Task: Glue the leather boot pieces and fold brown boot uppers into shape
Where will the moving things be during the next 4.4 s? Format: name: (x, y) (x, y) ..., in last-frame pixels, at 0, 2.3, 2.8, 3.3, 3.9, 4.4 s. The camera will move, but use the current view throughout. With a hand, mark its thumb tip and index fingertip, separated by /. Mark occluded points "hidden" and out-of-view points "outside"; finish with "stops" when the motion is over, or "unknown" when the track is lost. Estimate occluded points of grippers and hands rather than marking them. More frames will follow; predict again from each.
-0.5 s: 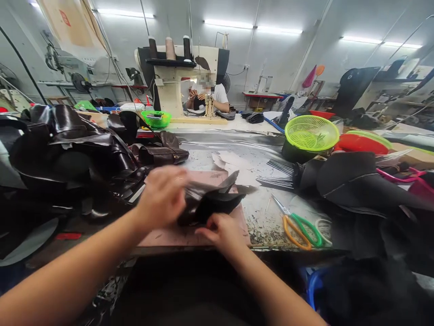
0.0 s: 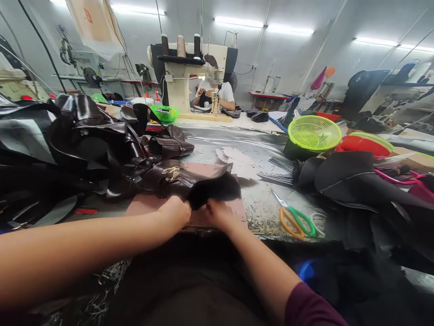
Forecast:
brown leather boot upper with gold buckle: (195, 185) hidden (220, 184) (219, 188) (221, 184) (204, 184)

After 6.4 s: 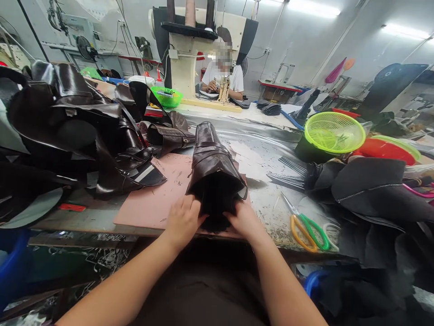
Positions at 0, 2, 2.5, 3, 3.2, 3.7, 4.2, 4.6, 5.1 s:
brown leather boot upper with gold buckle: (214, 174) (210, 181) (204, 189) (208, 162) (194, 195) (217, 180) (218, 182) (223, 180) (224, 180)
left hand: (204, 212)/(201, 207) (202, 203)/(203, 189) (176, 240)/(185, 225) (208, 211)/(218, 217) (221, 260)/(222, 259) (202, 233)/(200, 219) (220, 226)/(215, 218) (216, 197)/(215, 188) (208, 194)/(213, 189)
right hand: (227, 212)/(225, 203) (212, 191)/(212, 179) (218, 232)/(207, 229) (188, 207)/(190, 176) (198, 219)/(186, 210) (220, 209)/(217, 206) (221, 187)/(215, 188) (226, 201)/(219, 185) (223, 213)/(219, 193)

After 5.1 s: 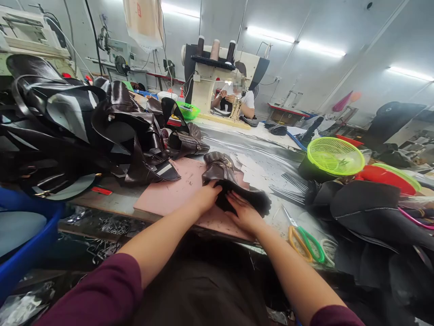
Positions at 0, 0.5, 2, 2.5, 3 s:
left hand: (215, 194)/(219, 191) (214, 198)/(218, 196) (213, 216)/(222, 202) (219, 225)/(228, 208) (220, 197)/(221, 189)
right hand: (226, 213)/(225, 195) (241, 216)/(234, 203) (234, 216)/(227, 214) (246, 214)/(233, 206) (217, 191)/(210, 181)

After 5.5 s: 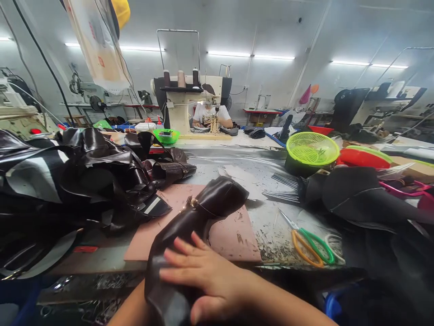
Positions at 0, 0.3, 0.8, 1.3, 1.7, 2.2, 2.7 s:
brown leather boot upper with gold buckle: (190, 231) (195, 249) (200, 228) (215, 164) (243, 140) stops
brown leather boot upper with loose strap: (172, 168) (172, 168) (172, 168) (172, 168) (169, 169) (215, 220) (217, 253)
right hand: (185, 287)/(171, 251) (201, 236)/(192, 212) (239, 191)/(234, 188) (244, 137)/(247, 139) (233, 172)/(233, 169) (252, 213)/(251, 210) (276, 280)/(247, 267)

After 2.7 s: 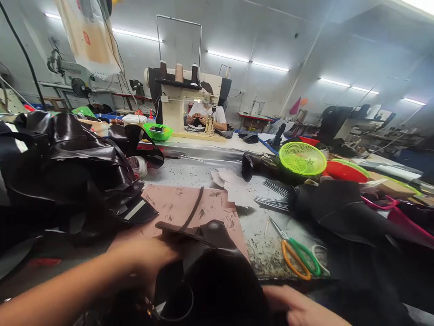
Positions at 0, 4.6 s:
right hand: (276, 312)/(240, 289) (239, 174)/(239, 175)

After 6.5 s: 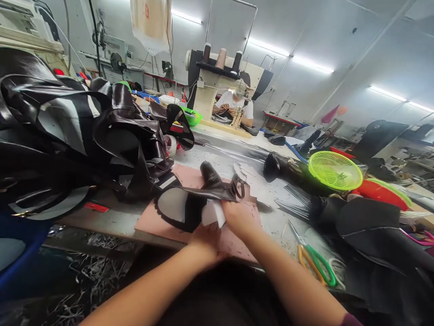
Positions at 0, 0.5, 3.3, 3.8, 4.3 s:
brown leather boot upper with loose strap: (200, 197) (222, 197) hidden hidden (195, 186)
white stiffener insert piece: (213, 214) (226, 215) hidden hidden hidden
right hand: (227, 210)/(216, 199) (243, 209)/(235, 199) unknown

